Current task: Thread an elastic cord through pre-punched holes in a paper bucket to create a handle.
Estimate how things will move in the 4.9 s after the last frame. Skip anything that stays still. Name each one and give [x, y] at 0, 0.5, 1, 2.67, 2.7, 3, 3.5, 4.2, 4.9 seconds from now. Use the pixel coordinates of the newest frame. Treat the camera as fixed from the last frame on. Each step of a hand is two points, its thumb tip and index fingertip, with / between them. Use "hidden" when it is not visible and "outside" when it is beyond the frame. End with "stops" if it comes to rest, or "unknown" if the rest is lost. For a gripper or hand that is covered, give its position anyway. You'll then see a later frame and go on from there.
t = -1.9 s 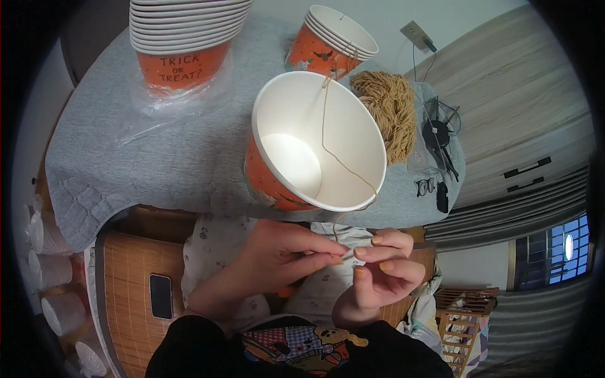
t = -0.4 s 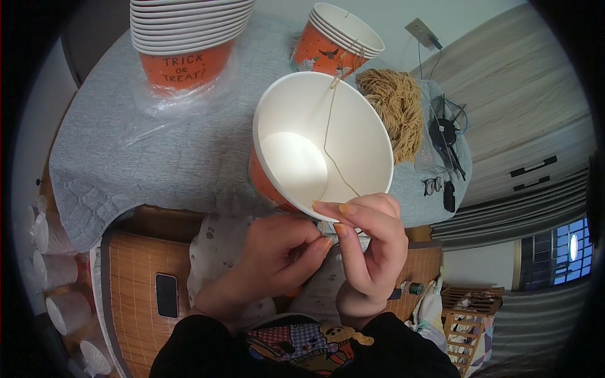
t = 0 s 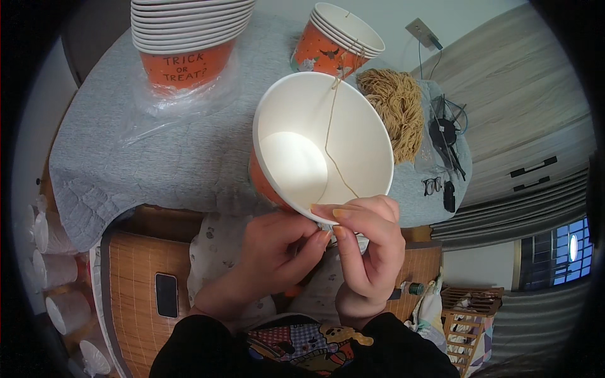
orange paper bucket with cord handle: [320, 147] [324, 149] [324, 142] [322, 141] [322, 141] [323, 142] [314, 144] [303, 150] [301, 150]
tan elastic cord: [330, 157] [335, 159] [337, 159] [334, 163] [334, 163] [335, 164] [327, 161] [316, 165] [314, 165]
left hand: [325, 237]/[321, 238] [320, 228]/[316, 226] [306, 231]/[314, 223] [313, 234]/[312, 216] [313, 235]/[313, 216] [314, 233]/[314, 216] [309, 218]/[305, 210] [299, 219]/[296, 215] [295, 221]/[296, 216]
right hand: [338, 227]/[337, 212] [334, 235]/[328, 212] [313, 268]/[317, 266] [319, 238]/[341, 237] [319, 238]/[341, 236] [319, 239]/[343, 232] [326, 224]/[363, 237] [316, 221]/[373, 230] [311, 220]/[358, 225]

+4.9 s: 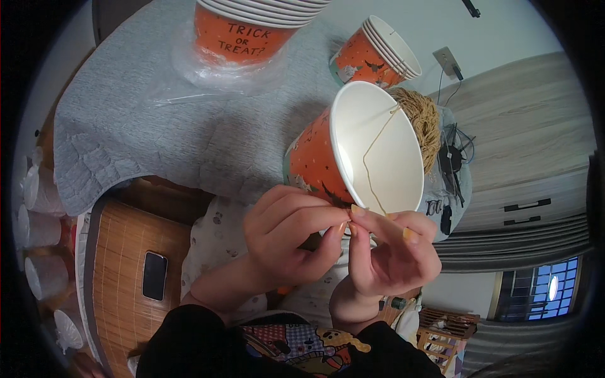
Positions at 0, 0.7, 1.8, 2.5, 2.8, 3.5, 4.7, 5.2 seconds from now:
orange paper bucket with cord handle: [357, 153] [357, 152] [364, 154] [365, 156] [364, 153] [363, 152] [365, 142] [365, 140]
tan elastic cord: [367, 170] [368, 169] [370, 171] [371, 175] [377, 174] [392, 171] [394, 167] [387, 168]
left hand: [334, 219]/[342, 215] [338, 222]/[341, 211] [334, 226]/[341, 220] [336, 226]/[336, 219] [337, 218]/[344, 215] [344, 226]/[346, 218] [356, 236]/[353, 240] [353, 228]/[351, 231]
right hand: [348, 220]/[406, 230] [351, 220]/[399, 246] [348, 226]/[391, 254] [350, 234]/[382, 253] [345, 228]/[364, 246] [340, 236]/[355, 241] [363, 224]/[366, 205] [360, 241]/[374, 235]

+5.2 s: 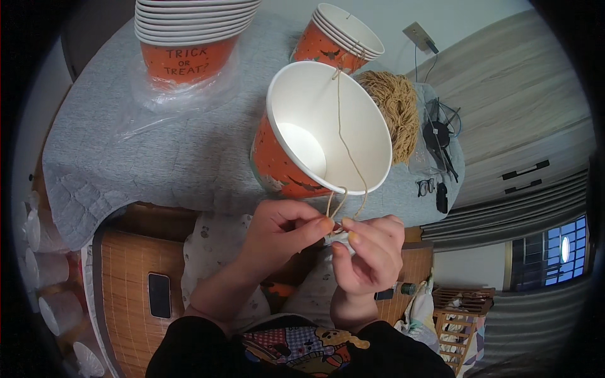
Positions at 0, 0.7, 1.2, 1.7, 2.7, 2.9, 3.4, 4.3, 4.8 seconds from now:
orange paper bucket with cord handle: [322, 131] [323, 134] [323, 135] [322, 132] [323, 132] [324, 132] [324, 132] [322, 139] [323, 144]
left hand: [325, 224]/[326, 227] [326, 225]/[328, 223] [318, 221]/[322, 221] [324, 230]/[325, 217] [311, 216]/[326, 215] [320, 225]/[324, 210] [316, 226]/[318, 212] [309, 230]/[312, 221] [309, 223]/[306, 216]
right hand: [333, 237]/[344, 230] [328, 235]/[338, 227] [326, 238]/[349, 247] [328, 230]/[354, 245] [321, 225]/[334, 220] [321, 225]/[331, 219] [319, 226]/[331, 221] [311, 244]/[314, 238] [302, 253]/[305, 246]

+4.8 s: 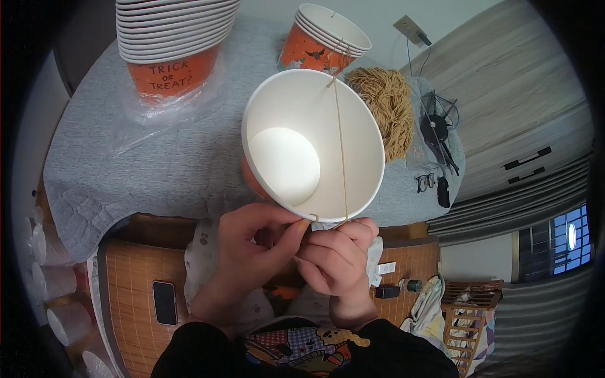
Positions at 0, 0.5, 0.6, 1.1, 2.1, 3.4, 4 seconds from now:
orange paper bucket with cord handle: [312, 146] [315, 150] [313, 153] [308, 152] [337, 91] [359, 27] [369, 43]
tan elastic cord: [342, 159] [340, 161] [337, 164] [327, 162] hidden [341, 50] [357, 67]
left hand: [301, 225]/[298, 219] [301, 229]/[298, 224] [300, 231]/[296, 226] [284, 219]/[254, 209] [299, 227]/[367, 92] [344, 24]/[331, 22] [362, 54]/[348, 48]
right hand: [297, 256]/[299, 249] [301, 253]/[299, 248] [300, 257]/[297, 254] [292, 253]/[289, 254] [367, 220]/[360, 222] [389, 187]/[382, 190] [384, 228]/[375, 241]

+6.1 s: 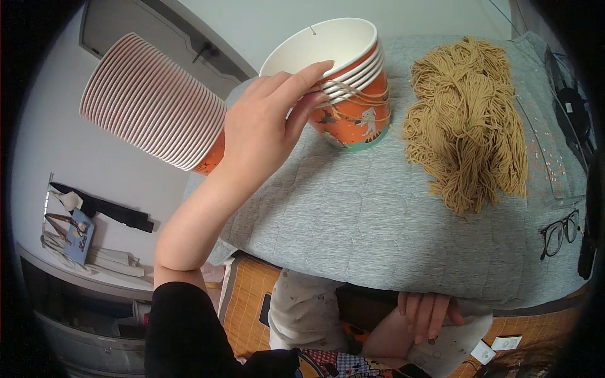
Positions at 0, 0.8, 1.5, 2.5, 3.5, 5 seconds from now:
orange paper bucket with cord handle: [323, 52] [325, 50] [326, 49] [287, 267] [303, 373] [147, 144]
short stack of orange buckets with handles: [346, 106] [345, 104] [345, 105] [319, 304] outside [227, 218]
left hand: [316, 98]/[326, 66] [306, 95]/[318, 64] [313, 103]/[316, 75] [270, 322]/[251, 273] [274, 361]/[284, 357] [182, 248]/[138, 199]

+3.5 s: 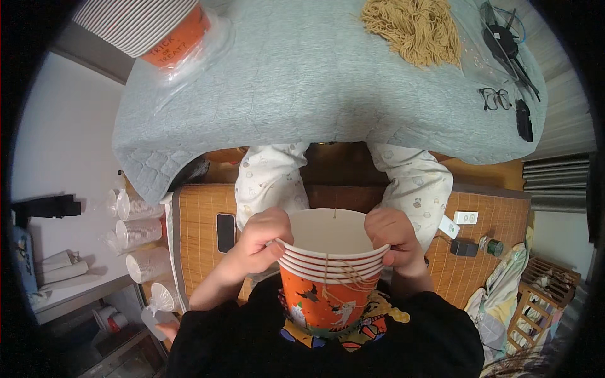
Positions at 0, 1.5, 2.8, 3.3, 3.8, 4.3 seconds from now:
orange paper bucket with cord handle: [330, 234] outside outside stops
short stack of orange buckets with handles: [330, 288] outside outside stops
left hand: [285, 244]/[285, 245] [226, 17]/outside unknown
right hand: [385, 265]/[383, 248] [389, 161]/[384, 160] [349, 165]/[342, 173] [345, 160]/[342, 169] [341, 164]/[343, 170] [331, 178]/[350, 153]

